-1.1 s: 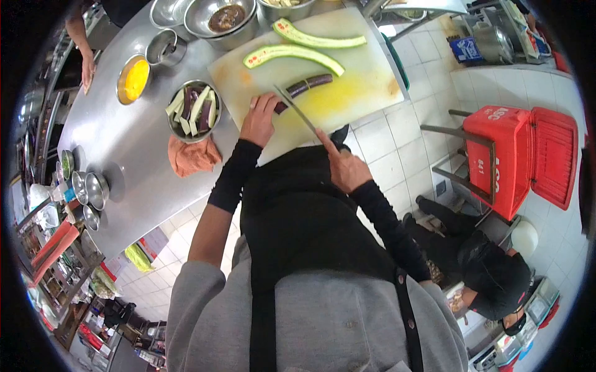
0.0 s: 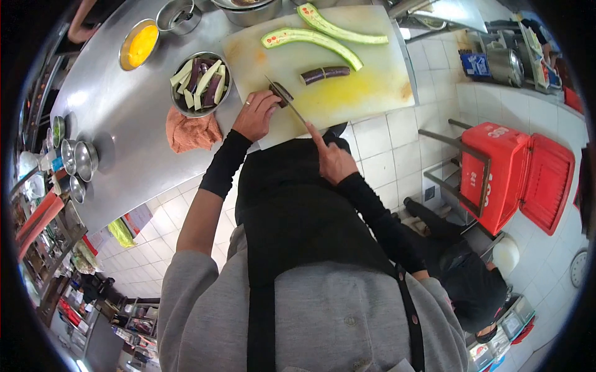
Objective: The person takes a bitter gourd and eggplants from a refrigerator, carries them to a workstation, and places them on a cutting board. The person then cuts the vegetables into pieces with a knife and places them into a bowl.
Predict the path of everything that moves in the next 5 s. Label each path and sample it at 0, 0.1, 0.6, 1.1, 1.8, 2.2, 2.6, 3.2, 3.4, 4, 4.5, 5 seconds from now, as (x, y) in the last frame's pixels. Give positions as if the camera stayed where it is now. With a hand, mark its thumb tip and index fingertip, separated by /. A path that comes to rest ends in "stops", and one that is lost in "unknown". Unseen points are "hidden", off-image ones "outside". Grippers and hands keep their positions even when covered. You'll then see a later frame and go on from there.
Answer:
kitchen knife: (292, 108) (293, 108) (299, 116) (289, 116) (306, 105) (319, 106) (298, 125) (342, 89) (319, 101) (304, 109) (296, 102) (321, 98)
purple eggplant end section: (280, 93) (281, 94) (281, 96) (280, 98) (292, 91) (284, 93) (262, 93) hidden hidden hidden hidden hidden
purple eggplant middle section: (312, 76) (312, 76) (312, 76) (312, 76) (312, 76) (312, 76) (312, 76) (311, 80) (288, 96) (285, 93) (275, 102) (275, 102)
left hand: (271, 109)/(278, 100) (271, 110)/(278, 101) (269, 114)/(273, 105) (257, 118)/(268, 107) (284, 104)/(290, 95) (284, 108)/(264, 87) (271, 100)/(262, 79) (303, 92)/(311, 75) (279, 103)/(290, 92) (278, 100)/(282, 94) (218, 101)/(220, 85) (154, 104)/(150, 98)
right hand: (326, 155)/(313, 122) (327, 155)/(314, 120) (335, 166)/(320, 132) (326, 159)/(310, 130) (338, 150)/(326, 118) (347, 152)/(338, 120) (323, 156)/(314, 123) (358, 142)/(361, 110) (344, 152)/(341, 121) (345, 161)/(330, 122) (332, 147)/(320, 116) (349, 152)/(344, 122)

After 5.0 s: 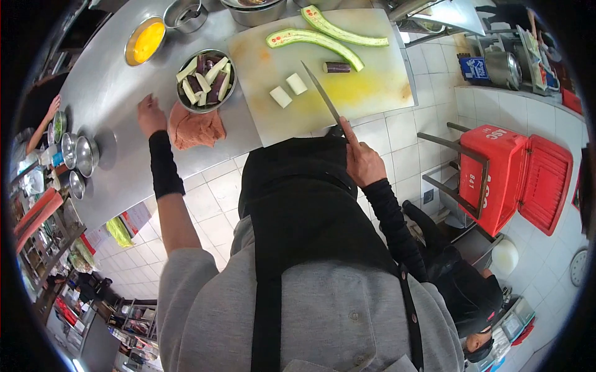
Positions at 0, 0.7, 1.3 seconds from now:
kitchen knife: (324, 96) (300, 115) (313, 103)
left hand: (158, 99)/(154, 94) (274, 109)/(279, 101) (278, 105)/(284, 94)
right hand: (351, 149)/(346, 119) (338, 161)/(322, 130) (343, 155)/(333, 123)

